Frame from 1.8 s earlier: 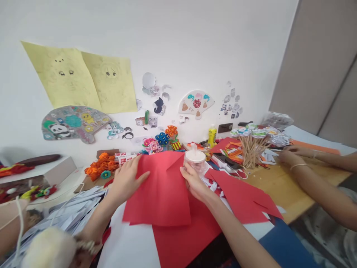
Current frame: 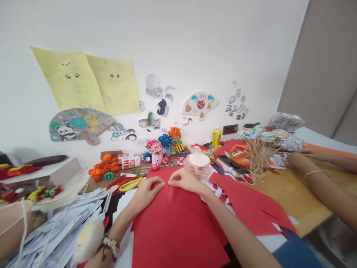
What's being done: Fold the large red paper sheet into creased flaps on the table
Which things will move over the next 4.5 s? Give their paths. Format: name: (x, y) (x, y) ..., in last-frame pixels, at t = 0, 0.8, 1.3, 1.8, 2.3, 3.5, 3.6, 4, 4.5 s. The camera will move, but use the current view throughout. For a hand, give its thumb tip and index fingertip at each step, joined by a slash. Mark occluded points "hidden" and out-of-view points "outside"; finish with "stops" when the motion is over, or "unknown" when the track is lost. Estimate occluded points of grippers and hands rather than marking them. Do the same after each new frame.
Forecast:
red paper sheet: (170, 220) (167, 205) (169, 200) (165, 188) (156, 189) (158, 185) (158, 184) (157, 179) (158, 181)
left hand: (166, 182)/(166, 188) (163, 182)/(161, 169) (173, 185)/(159, 162) (164, 181)/(163, 170) (153, 181)/(159, 177) (151, 186)/(146, 193) (146, 185)/(142, 190) (130, 176)/(129, 180) (139, 179)/(137, 183)
right hand: (168, 182)/(167, 185) (175, 168)/(173, 170) (179, 164)/(176, 161) (180, 163)/(178, 161) (171, 175)/(169, 176) (176, 176)/(174, 183) (177, 175)/(175, 182) (181, 171)/(178, 177) (180, 172)/(178, 178)

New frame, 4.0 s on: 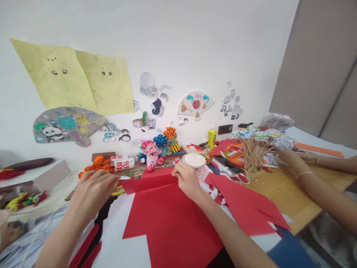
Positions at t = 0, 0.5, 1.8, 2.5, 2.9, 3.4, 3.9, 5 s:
red paper sheet: (152, 183) (153, 185) (155, 199) (151, 187) (145, 186) (152, 184) (158, 185) (155, 190)
left hand: (122, 180)/(121, 184) (132, 184)/(130, 188) (144, 195)/(151, 200) (126, 184)/(132, 185) (118, 179)/(122, 179) (129, 182)/(131, 175) (152, 192)/(149, 200) (141, 187)/(140, 192)
right hand: (177, 174)/(174, 180) (176, 175)/(174, 181) (160, 195)/(163, 198) (173, 188)/(175, 192) (174, 175)/(170, 171) (170, 172)/(169, 177) (168, 174)/(164, 176) (177, 166)/(175, 165)

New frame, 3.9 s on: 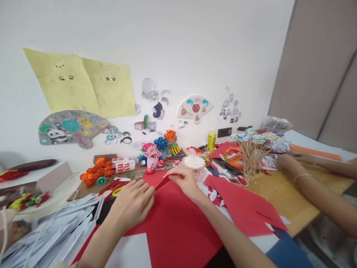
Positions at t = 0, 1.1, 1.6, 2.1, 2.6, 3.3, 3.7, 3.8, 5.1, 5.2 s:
red paper sheet: (159, 186) (155, 191) (157, 191) (154, 195) (157, 196) (159, 193) stops
left hand: (153, 193)/(150, 200) (142, 188)/(141, 192) (137, 185)/(132, 194) (130, 183)/(129, 189) (158, 201)/(160, 180) (162, 209)/(160, 176) (160, 201)/(158, 174) (162, 202)/(160, 174) (165, 185)/(161, 192) (162, 182)/(157, 188)
right hand: (168, 176)/(164, 177) (177, 168)/(175, 167) (178, 167)/(180, 173) (173, 170)/(171, 172) (171, 172)/(172, 177) (170, 172)/(167, 176) (167, 181)/(165, 182) (167, 180)/(166, 182) (163, 193)/(156, 180) (162, 193)/(157, 181)

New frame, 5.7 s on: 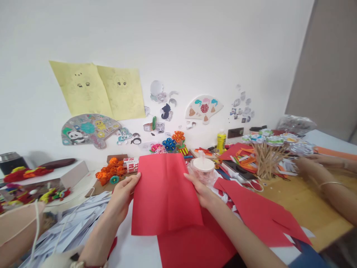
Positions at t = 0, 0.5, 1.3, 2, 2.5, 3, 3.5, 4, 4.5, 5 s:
red paper sheet: (167, 195) (167, 191) (162, 177) (170, 197) (159, 188) (166, 190) (165, 193) (152, 176) (162, 184) (163, 205)
left hand: (142, 175)/(144, 180) (162, 186)/(158, 178) (143, 184)/(151, 175) (167, 197)/(166, 202) (132, 185)/(138, 186) (157, 192)/(161, 195) (146, 191)/(155, 193) (125, 178)/(129, 175) (153, 182)/(153, 180) (156, 188)/(155, 195)
right hand: (183, 176)/(178, 179) (182, 176)/(177, 175) (179, 178)/(183, 163) (174, 191)/(170, 194) (176, 186)/(173, 189) (174, 190)/(168, 189) (179, 191)/(179, 196) (183, 183)/(182, 187) (179, 175)/(172, 180) (183, 171)/(177, 176)

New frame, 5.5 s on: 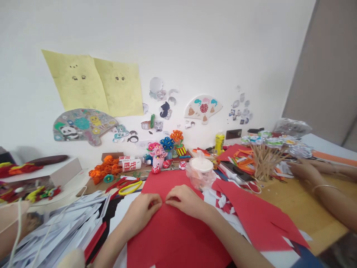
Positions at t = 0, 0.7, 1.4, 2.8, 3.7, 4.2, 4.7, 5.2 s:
red paper sheet: (162, 223) (163, 222) (169, 209) (154, 215) (148, 213) (149, 213) (156, 206) (161, 223)
left hand: (159, 205)/(161, 212) (160, 204)/(164, 208) (139, 195)/(138, 202) (146, 190)/(146, 197) (139, 187)/(140, 193) (136, 187)/(138, 192) (147, 187)/(147, 195) (161, 197)/(160, 202)
right hand: (167, 202)/(165, 205) (168, 201)/(167, 203) (178, 188)/(175, 192) (178, 200)/(178, 204) (178, 197)/(177, 200) (178, 197)/(179, 200) (175, 183)/(174, 182) (172, 193)/(170, 192)

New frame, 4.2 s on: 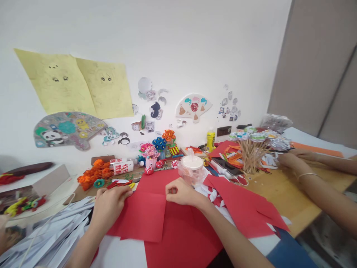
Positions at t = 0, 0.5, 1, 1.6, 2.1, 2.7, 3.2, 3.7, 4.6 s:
red paper sheet: (141, 215) (148, 208) (153, 224) (162, 223) (162, 209) (162, 212) (159, 203) (157, 201) (153, 198)
left hand: (127, 190)/(129, 195) (138, 190)/(138, 197) (152, 198)/(152, 203) (150, 207)/(148, 211) (131, 209)/(128, 212) (121, 219)/(119, 224) (121, 197)/(117, 204) (119, 186)/(124, 183) (136, 187)/(138, 183)
right hand: (170, 196)/(171, 199) (167, 182)/(167, 182) (163, 193)/(162, 192) (167, 187)/(164, 186) (175, 174)/(174, 172) (173, 174)/(172, 173) (174, 170)/(172, 171) (171, 173)/(170, 175) (168, 179)/(177, 186)

